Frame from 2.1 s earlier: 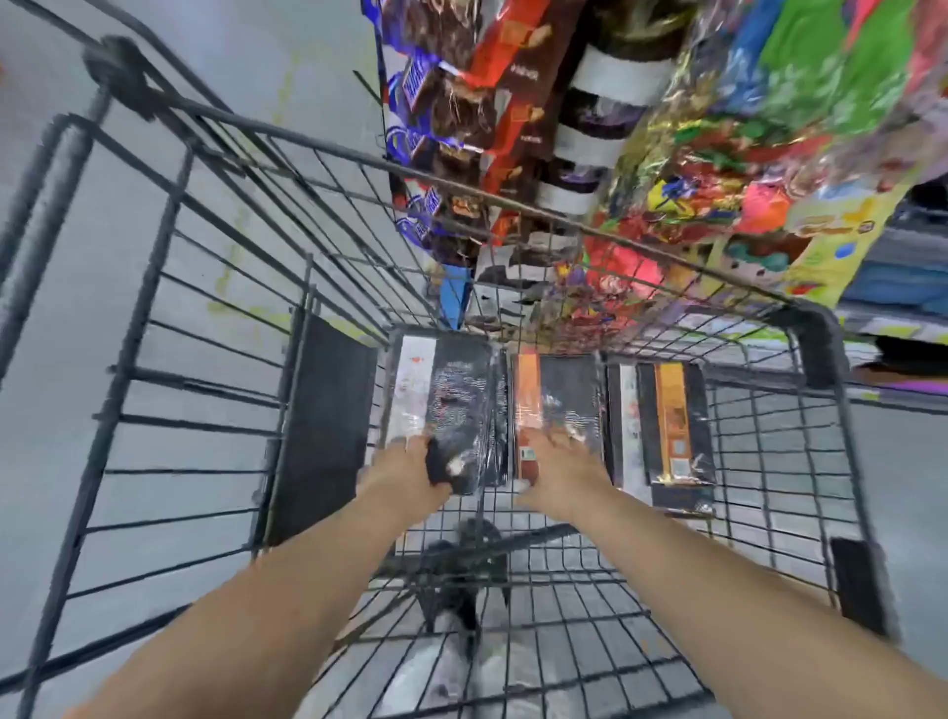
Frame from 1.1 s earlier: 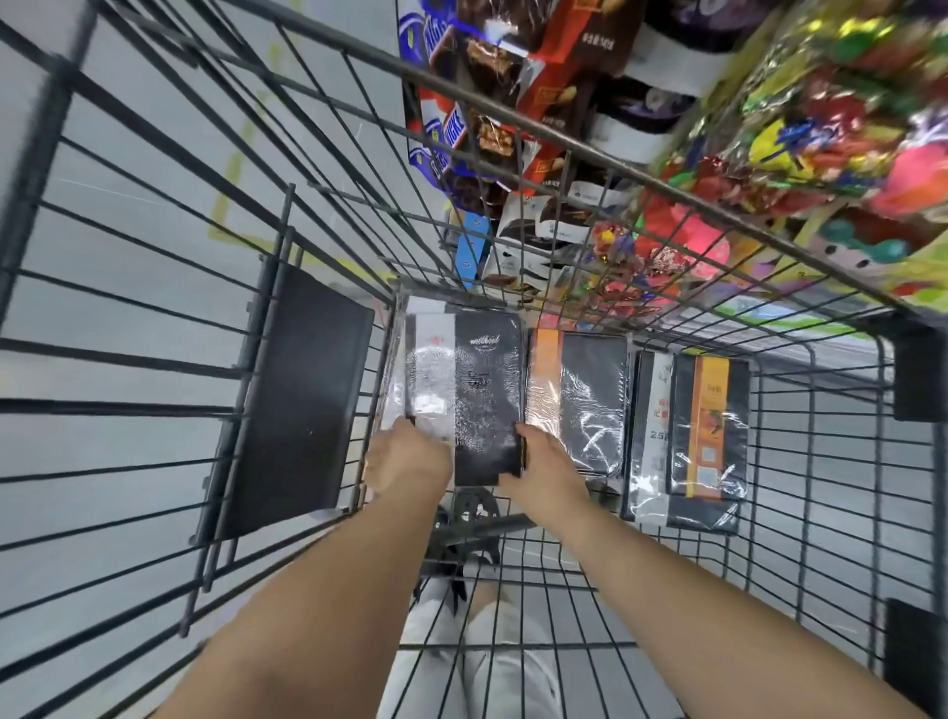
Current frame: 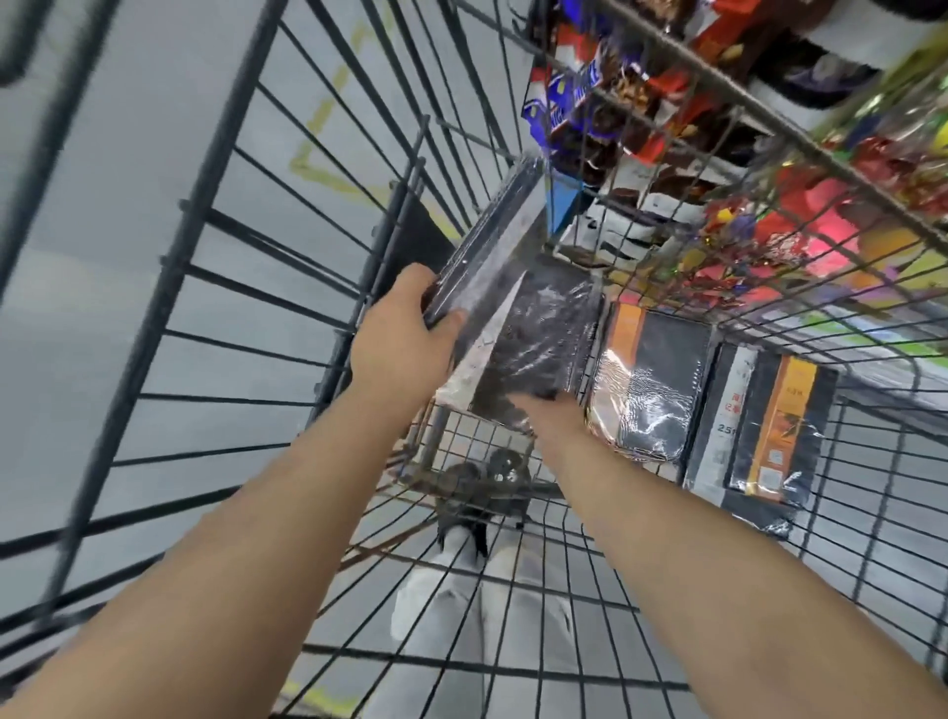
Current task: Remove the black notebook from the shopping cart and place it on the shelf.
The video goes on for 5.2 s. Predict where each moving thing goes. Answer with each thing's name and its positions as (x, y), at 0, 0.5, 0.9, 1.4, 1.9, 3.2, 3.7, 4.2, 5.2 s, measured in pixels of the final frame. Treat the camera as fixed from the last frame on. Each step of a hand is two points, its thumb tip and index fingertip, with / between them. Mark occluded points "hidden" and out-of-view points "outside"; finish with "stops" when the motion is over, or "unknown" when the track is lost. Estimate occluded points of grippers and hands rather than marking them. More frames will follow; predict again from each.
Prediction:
black notebook with white band: (486, 259) (527, 307) (945, 545) outside outside outside outside outside outside
black notebook with white band: (526, 341) (615, 418) outside hidden outside outside outside hidden hidden
left hand: (463, 299)/(438, 280) (476, 312)/(446, 316) (849, 476)/(749, 430) outside outside outside outside outside outside
right hand: (509, 395)/(528, 400) (630, 400)/(643, 393) outside outside outside outside outside outside outside

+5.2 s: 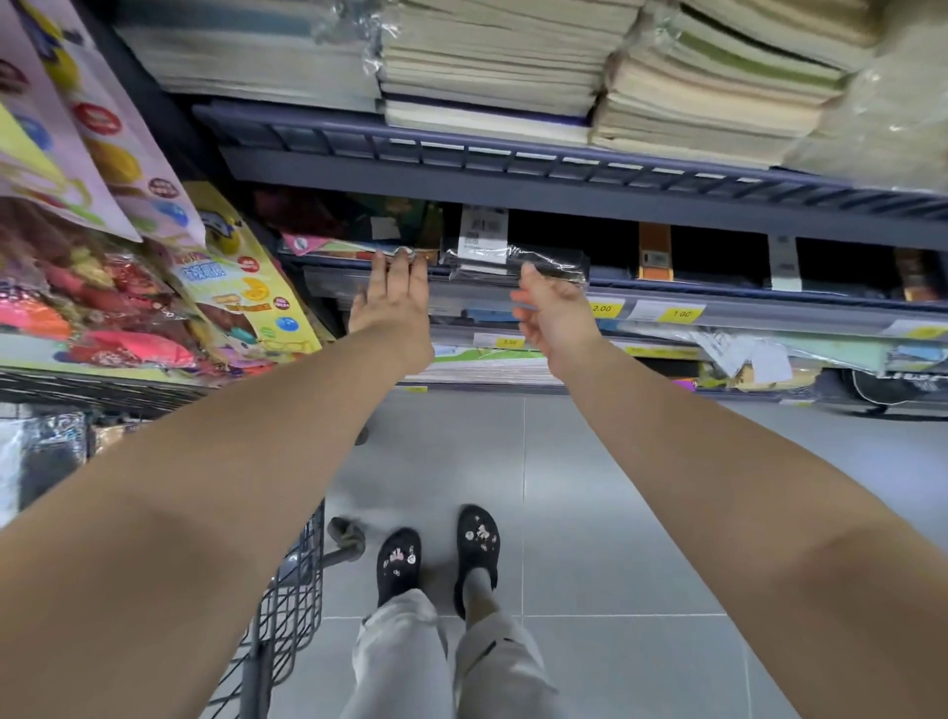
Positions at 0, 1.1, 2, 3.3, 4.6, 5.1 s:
black notebook with white band: (37, 460) (37, 460) (37, 460) (59, 484) outside outside
left hand: (405, 340)/(412, 250) (228, 661)/(159, 586) outside (32, 556)/outside outside outside
right hand: (523, 265)/(515, 286) (364, 600)/(332, 494) outside (25, 594)/(67, 527) (4, 582)/(61, 542) outside

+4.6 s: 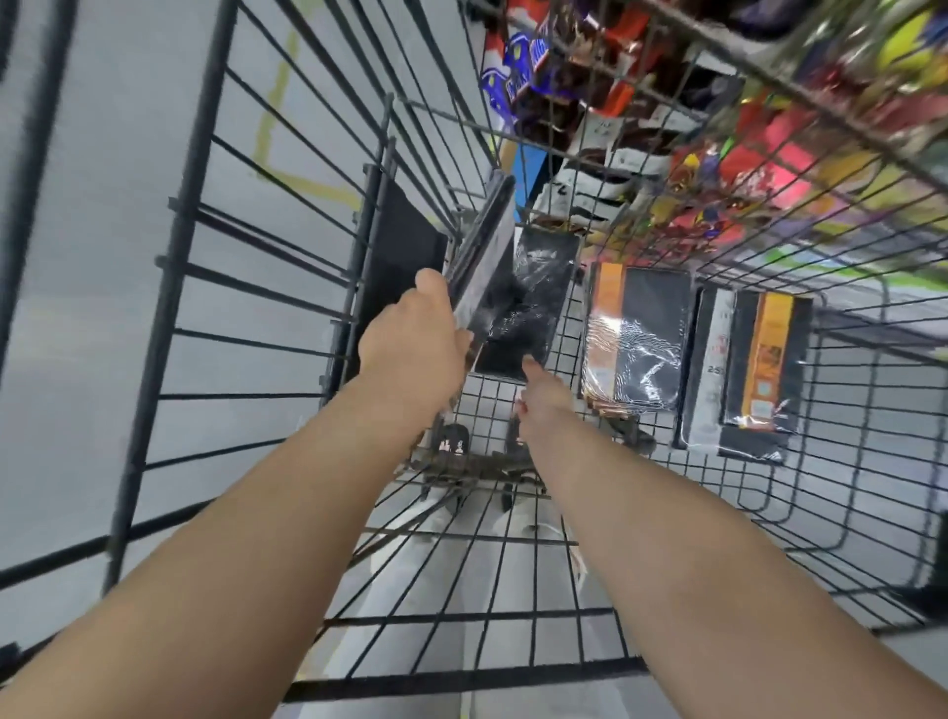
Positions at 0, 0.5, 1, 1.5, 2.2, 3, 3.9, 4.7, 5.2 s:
black notebook with white band: (478, 267) (525, 349) outside outside outside outside outside outside outside
black notebook with white band: (521, 304) (695, 480) hidden outside outside outside outside hidden hidden
left hand: (466, 321)/(433, 303) (516, 268)/(443, 280) outside outside outside outside outside outside outside
right hand: (510, 392)/(531, 369) (710, 399)/(720, 421) outside outside outside outside outside outside outside

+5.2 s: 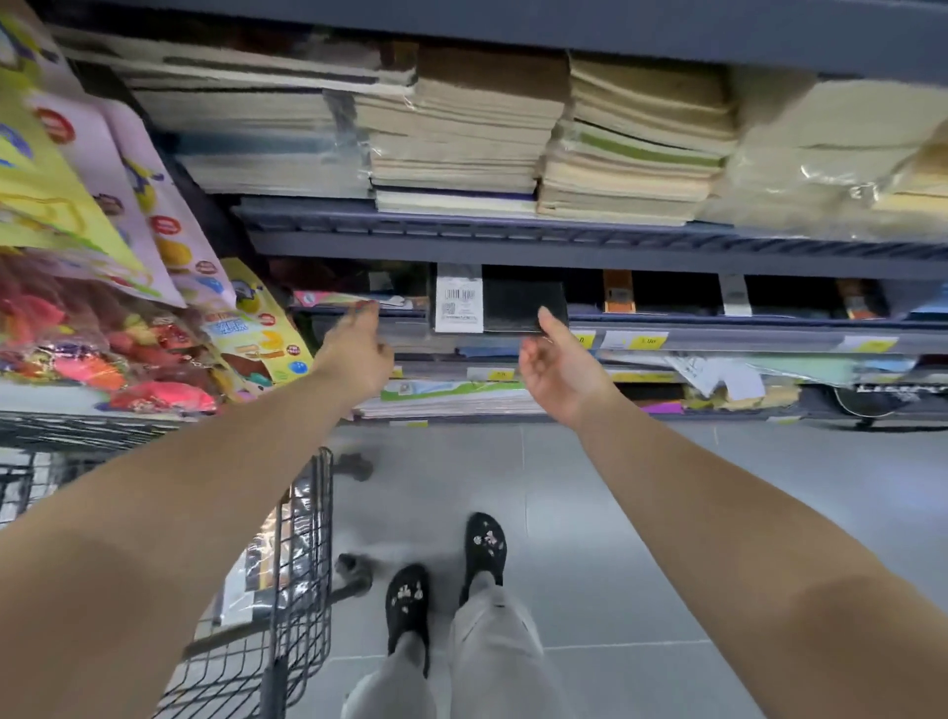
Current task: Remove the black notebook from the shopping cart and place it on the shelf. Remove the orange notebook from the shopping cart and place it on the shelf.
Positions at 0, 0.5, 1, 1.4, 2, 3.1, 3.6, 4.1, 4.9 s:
black notebook with white band: (499, 298) (504, 283) (507, 272) stops
black notebook with orange band: (167, 515) (167, 515) (167, 515) (167, 515) (167, 515) (167, 515) (167, 515) (160, 524) (17, 549)
left hand: (380, 341)/(371, 295) (399, 358)/(383, 296) (389, 422)/(383, 362) (340, 521)/(342, 429) outside outside (97, 576)/(94, 548) (115, 561)/(103, 556) outside
right hand: (532, 312)/(532, 322) (506, 291)/(495, 306) (465, 404)/(489, 376) (440, 530)/(448, 416) outside/(206, 717) (110, 652)/(138, 560) (155, 587)/(195, 539) (169, 585)/(210, 549) (97, 601)/(144, 556)

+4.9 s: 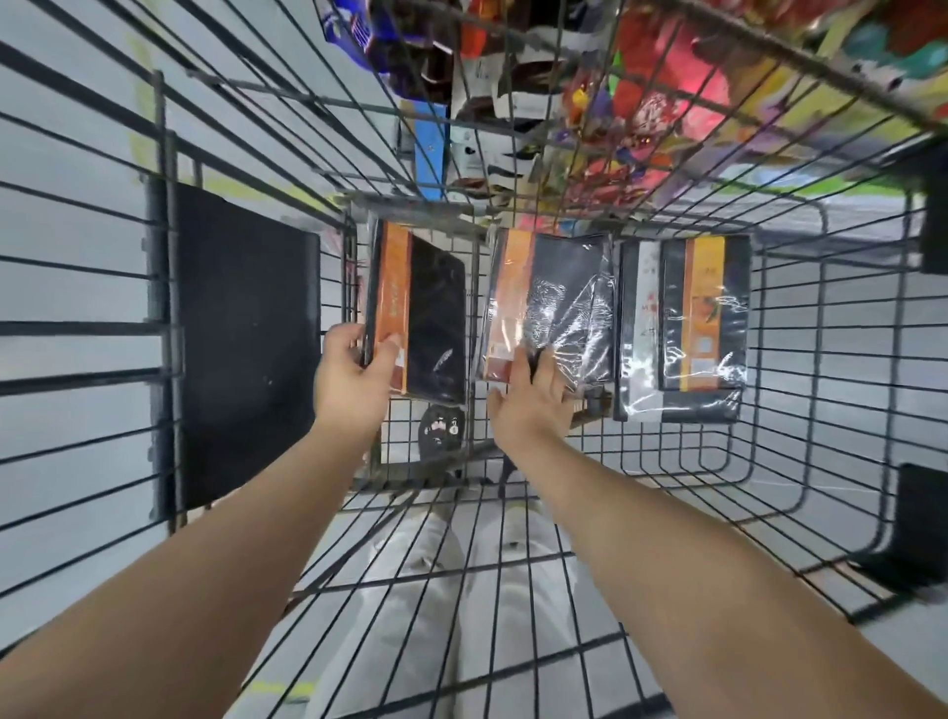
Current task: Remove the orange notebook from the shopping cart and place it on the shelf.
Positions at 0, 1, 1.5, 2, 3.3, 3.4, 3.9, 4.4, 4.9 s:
black notebook with orange band: (418, 311) (496, 311) outside outside outside outside outside outside outside
black notebook with orange band: (551, 308) (687, 377) outside outside outside outside outside outside hidden
left hand: (392, 333)/(370, 326) (423, 336)/(394, 327) outside outside outside outside outside outside outside
right hand: (494, 382)/(524, 341) (681, 436)/(702, 419) outside outside outside outside outside outside outside

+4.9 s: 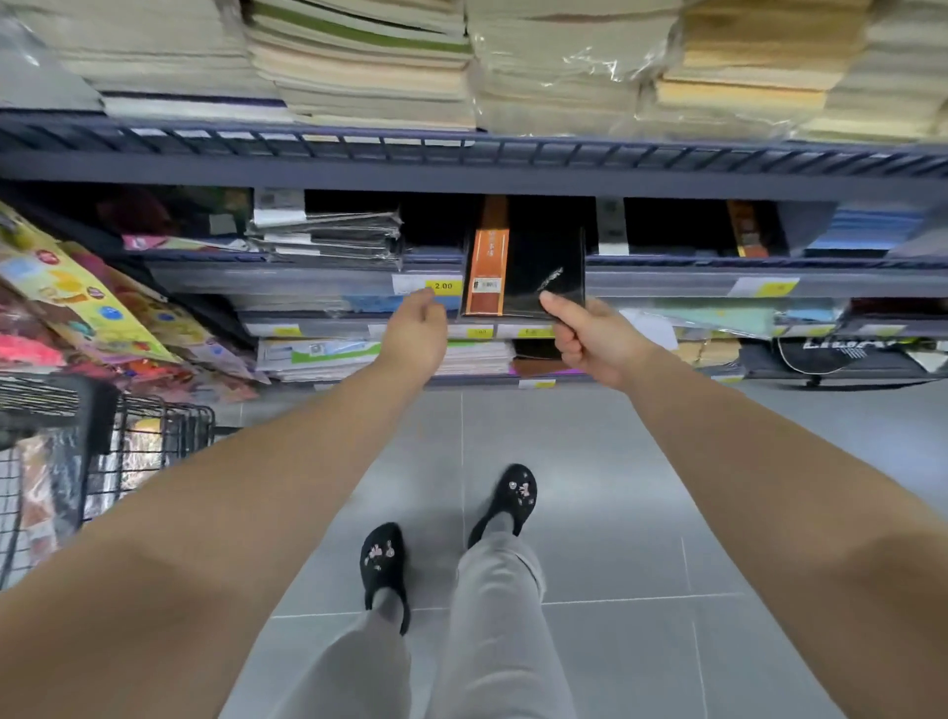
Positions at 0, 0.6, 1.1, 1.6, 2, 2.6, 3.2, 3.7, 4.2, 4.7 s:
black notebook with orange band: (524, 259) (527, 229) (518, 220) (518, 220) (518, 220) hidden hidden hidden hidden hidden
black notebook with orange band: (49, 492) (49, 492) (49, 492) (49, 492) (49, 492) (49, 492) (49, 492) (49, 492) (60, 484) outside
left hand: (432, 299)/(429, 287) (449, 306)/(438, 243) (457, 333)/(439, 272) (297, 467)/(280, 385) (122, 659)/(51, 580) outside outside outside (54, 532)/(51, 535) outside
right hand: (540, 295)/(568, 317) (540, 258)/(531, 275) (522, 287)/(524, 296) (392, 466)/(413, 377) (252, 576)/(218, 483) outside outside outside (31, 533)/(68, 487) (58, 565)/(72, 500)

